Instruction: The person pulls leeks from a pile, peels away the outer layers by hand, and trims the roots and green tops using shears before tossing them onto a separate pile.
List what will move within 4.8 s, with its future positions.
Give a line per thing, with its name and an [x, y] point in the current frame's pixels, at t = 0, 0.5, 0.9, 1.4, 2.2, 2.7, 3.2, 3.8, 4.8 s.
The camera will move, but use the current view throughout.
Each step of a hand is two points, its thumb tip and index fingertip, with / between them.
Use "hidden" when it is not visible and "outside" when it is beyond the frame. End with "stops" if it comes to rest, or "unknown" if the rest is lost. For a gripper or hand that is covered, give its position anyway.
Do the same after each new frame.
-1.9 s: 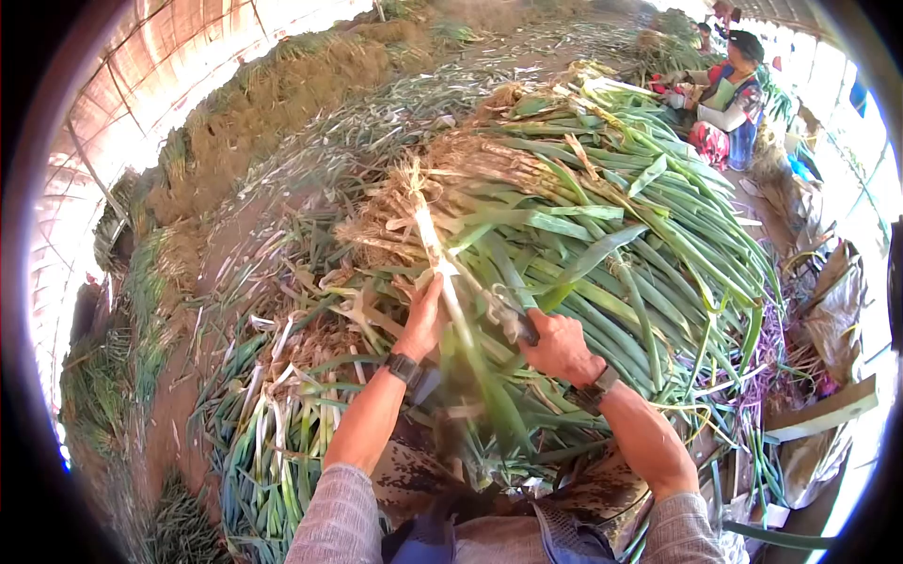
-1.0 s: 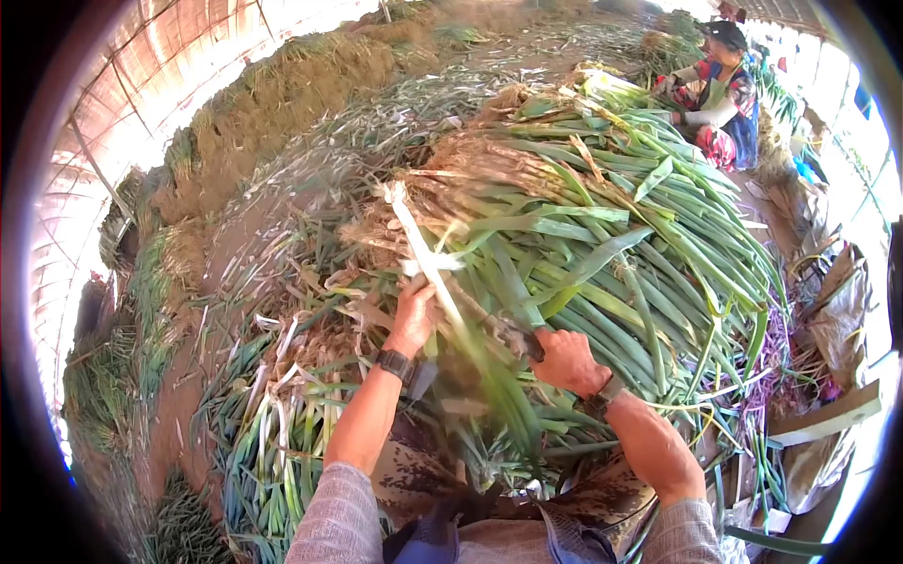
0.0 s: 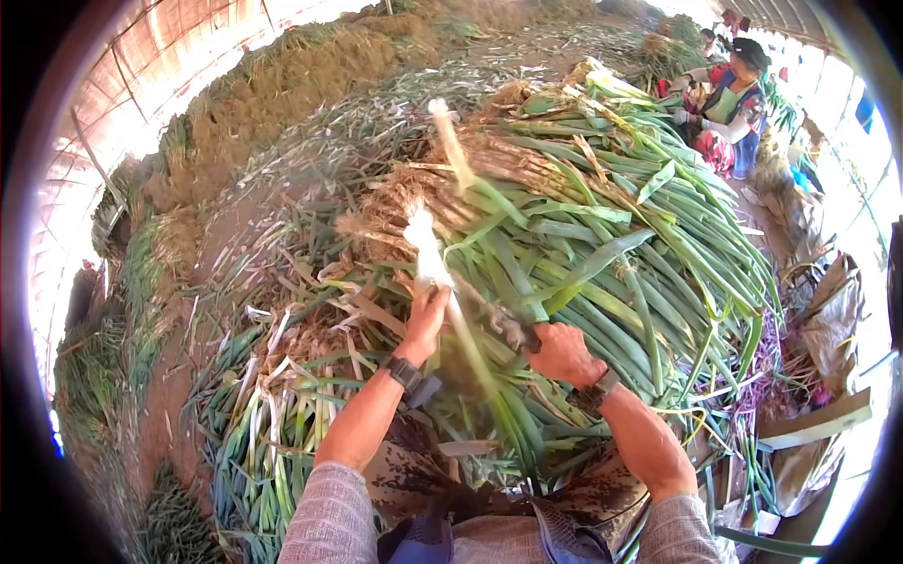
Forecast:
dark-handled metal trimming tool: [504, 324] [508, 309] [513, 307] [519, 332] [518, 364] [519, 378] [519, 376] [491, 369] [540, 385]
slender leek: [461, 331] [464, 323] [454, 332] [307, 308] hidden hidden hidden hidden hidden
small bunch of leeks: hidden hidden hidden hidden [456, 348] [475, 343] [465, 350] [475, 368] [475, 360]
left hand: [448, 288]/[452, 289] [452, 296]/[461, 294] [429, 271]/[460, 304] [243, 203]/[268, 212] [417, 314]/[422, 314] [445, 320]/[444, 320] [451, 340]/[458, 341] [476, 370]/[485, 372] [442, 338]/[452, 334]
right hand: [526, 344]/[535, 335] [525, 333]/[533, 323] [527, 329]/[537, 320] [540, 354]/[547, 342] [536, 382]/[535, 363] [528, 390]/[535, 377] [535, 386]/[543, 371] [510, 375]/[514, 362] [556, 405]/[561, 391]

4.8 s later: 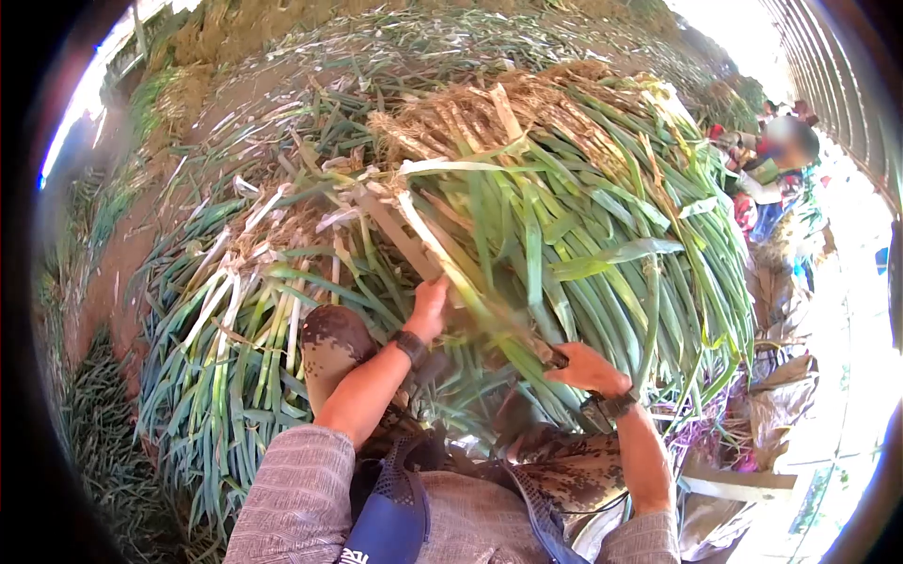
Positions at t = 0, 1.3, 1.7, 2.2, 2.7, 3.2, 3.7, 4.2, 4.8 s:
dark-handled metal trimming tool: [536, 347] [529, 339] [496, 318] [482, 277] [507, 330] [521, 340] [559, 359] stops
small bunch of leeks: [473, 300] [491, 332] [476, 338] [468, 330] [483, 344] [466, 345] [457, 337] [463, 314] [451, 302]
left hand: [448, 267]/[458, 267] [488, 323]/[497, 325] [484, 340]/[495, 338] [470, 318]/[480, 313] [487, 341]/[497, 329] [470, 328]/[479, 323] [459, 308]/[460, 306] [462, 278]/[465, 277] [442, 251]/[446, 253]
right hand: [547, 371]/[553, 359] [543, 353]/[548, 341] [514, 327]/[517, 318] [494, 290]/[503, 281] [521, 340]/[531, 327] [538, 357]/[543, 339] [581, 387]/[582, 381] [570, 382]/[574, 369] [571, 377]/[577, 367]

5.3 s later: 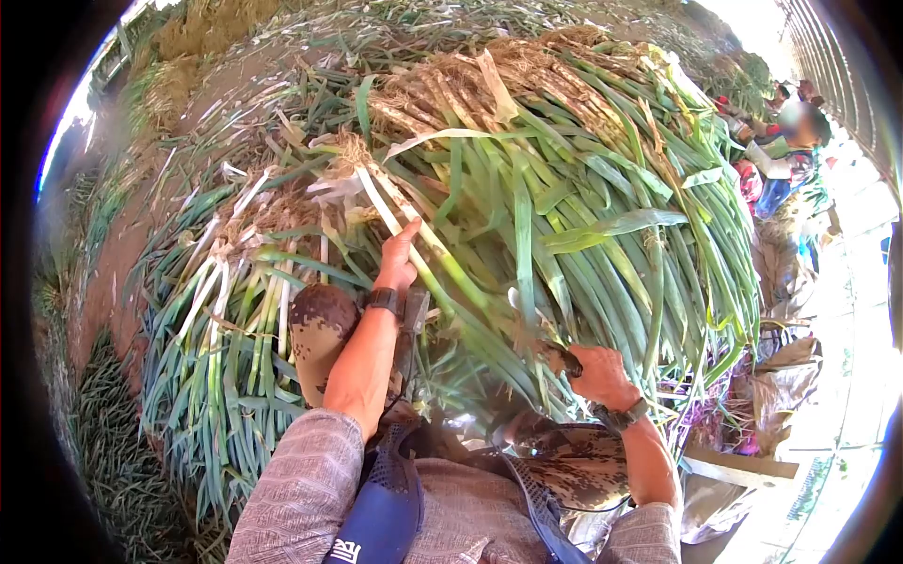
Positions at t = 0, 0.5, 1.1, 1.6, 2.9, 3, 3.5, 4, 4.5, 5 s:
dark-handled metal trimming tool: [550, 352] [542, 339] [541, 339] [529, 329] [531, 291] [533, 280] [532, 255] [533, 257] [545, 243] [536, 244]
small bunch of leeks: [435, 276] [439, 278] [452, 285] [453, 278] [446, 253] [447, 249] [459, 241] [449, 241] [468, 247] [456, 245]
left hand: [416, 213]/[420, 217] [420, 215]/[425, 218] [436, 222]/[434, 225] [430, 223]/[443, 225] [417, 186]/[428, 186] [424, 182]/[435, 186] [454, 189]/[465, 178] [448, 157]/[451, 155] [476, 174]/[482, 161] [462, 172]/[466, 156]
right hand: [570, 365]/[574, 358] [561, 356]/[565, 346] [558, 353]/[562, 342] [545, 346]/[551, 333] [544, 314]/[550, 293] [547, 308]/[555, 290] [544, 281]/[553, 259] [545, 284]/[552, 263] [554, 268]/[560, 253] [551, 278]/[554, 262]

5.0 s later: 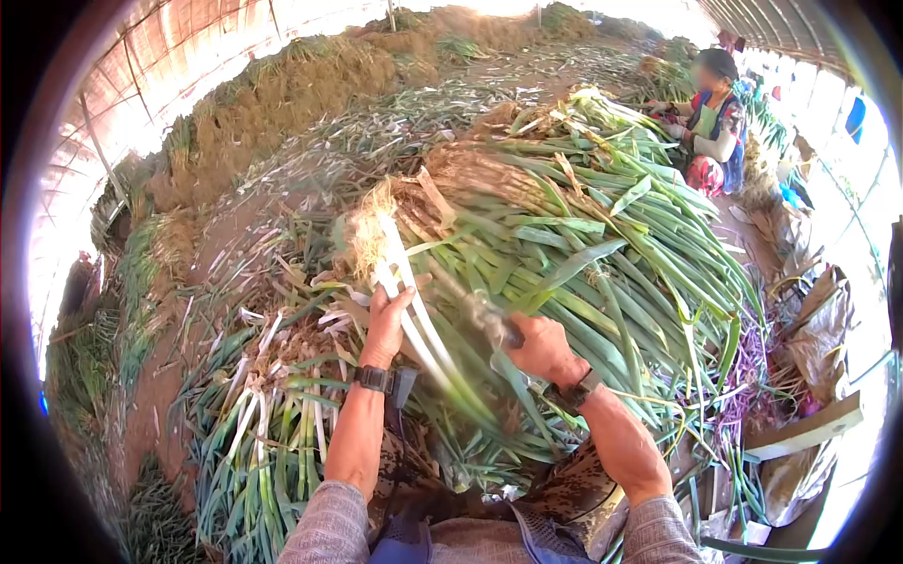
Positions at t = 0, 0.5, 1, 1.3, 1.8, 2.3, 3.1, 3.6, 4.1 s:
dark-handled metal trimming tool: [487, 319] [488, 317] [482, 338] [479, 324] [466, 334] [475, 350] [494, 352] [496, 360] [512, 354]
small bunch of leeks: [423, 338] [424, 341] [417, 342] [419, 342] [417, 345] [403, 346] [419, 354] [361, 328] [194, 306]
left hand: [409, 283]/[411, 269] [409, 284]/[414, 272] [399, 282]/[401, 267] [404, 284]/[410, 274] [405, 287]/[406, 279] [351, 262]/[368, 265] [396, 291]/[401, 292] [313, 243]/[322, 256] [146, 224]/[144, 217]
right hand: [507, 341]/[507, 327] [505, 334]/[509, 319] [505, 348]/[506, 335] [498, 342]/[502, 325] [486, 352]/[489, 337] [506, 366]/[507, 352] [507, 367]/[515, 354] [509, 379]/[509, 364] [522, 373]/[526, 359]

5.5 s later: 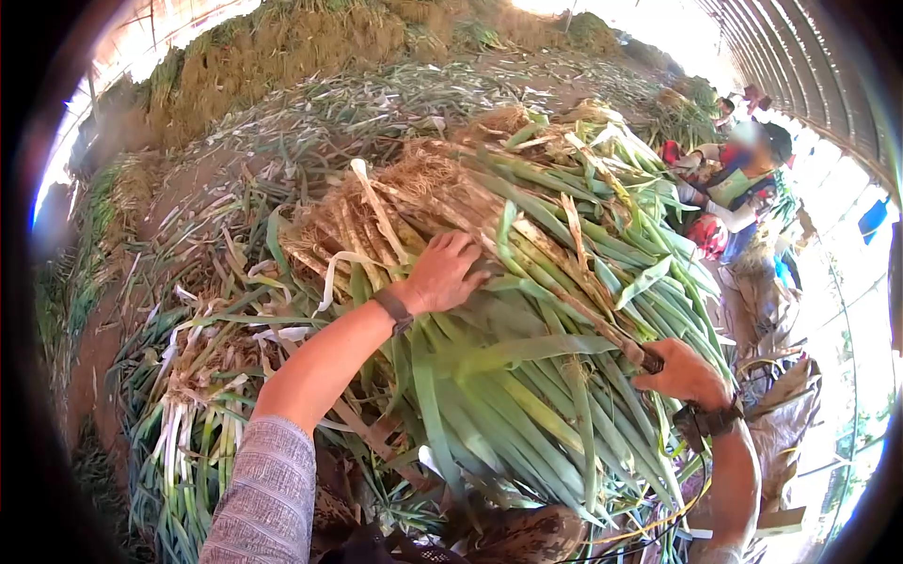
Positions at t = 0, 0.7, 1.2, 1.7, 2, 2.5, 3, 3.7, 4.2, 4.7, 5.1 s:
dark-handled metal trimming tool: [621, 343] [626, 336] [642, 343] [638, 384] [661, 364] [640, 445] [618, 425] [690, 386] [668, 450] [694, 462] [664, 473]
thick leafy leek: hidden hidden hidden [548, 313] [564, 318] [522, 348] [531, 342] [556, 337] [592, 342] [595, 342] [465, 282]
left hand: [484, 270]/[480, 246] [521, 268]/[530, 229] [563, 261]/[548, 239] [531, 310]/[527, 289] [569, 335]/[556, 302] [521, 382]/[543, 338] [515, 366]/[515, 351] [506, 286]/[513, 291] [560, 286]/[551, 298] [564, 272]/[567, 275] [388, 192]/[414, 182]
right hand: [639, 372]/[651, 364] [634, 371]/[642, 354] [650, 380]/[661, 365] [648, 416]/[651, 394] [665, 399]/[670, 380] [643, 482]/[646, 459] [637, 448]/[648, 428] [711, 402]/[716, 395] [672, 487]/[681, 458] [694, 503]/[701, 476] [667, 509]/[682, 480]

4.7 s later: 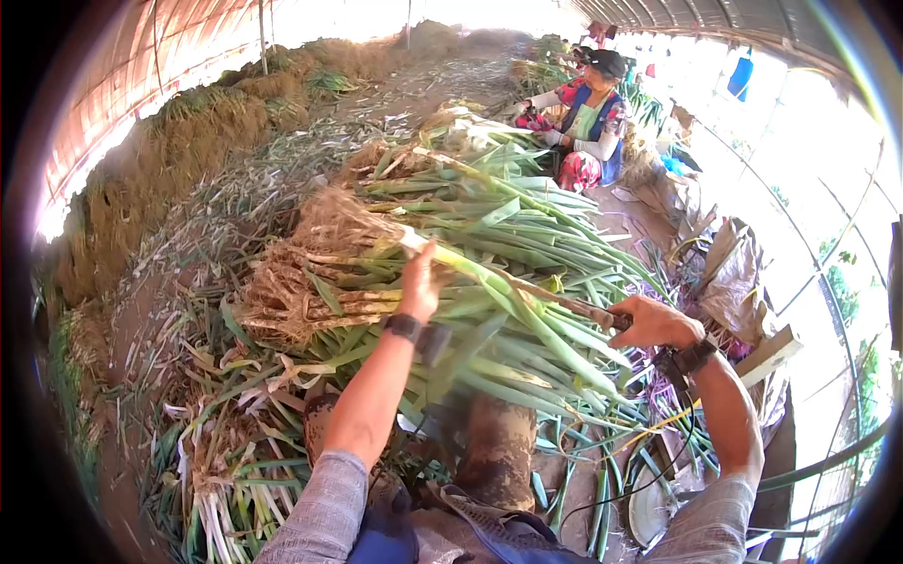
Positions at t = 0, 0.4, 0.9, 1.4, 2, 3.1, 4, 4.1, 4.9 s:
dark-handled metal trimming tool: [593, 313] [559, 325] [508, 331] [513, 392] [484, 388] [503, 406] [493, 395] [488, 390] [490, 381]
thick leafy leek: [480, 275] [368, 271] [371, 310] [414, 352] [404, 347] [409, 362] [412, 366] [413, 364] [427, 361]
left hand: [430, 237]/[437, 240] [300, 233]/[313, 222] [336, 244]/[342, 254] [376, 299]/[379, 301] [365, 309]/[375, 312] [220, 299]/[228, 299] [402, 363]/[413, 358] [404, 364]/[415, 360] [427, 367]/[436, 362]
right hand: [614, 342]/[612, 323] [581, 349]/[582, 325] [532, 342]/[534, 327] [540, 402]/[545, 389] [511, 394]/[516, 379] [526, 411]/[525, 404] [516, 405]/[523, 393] [510, 401]/[517, 389] [505, 388]/[520, 378]

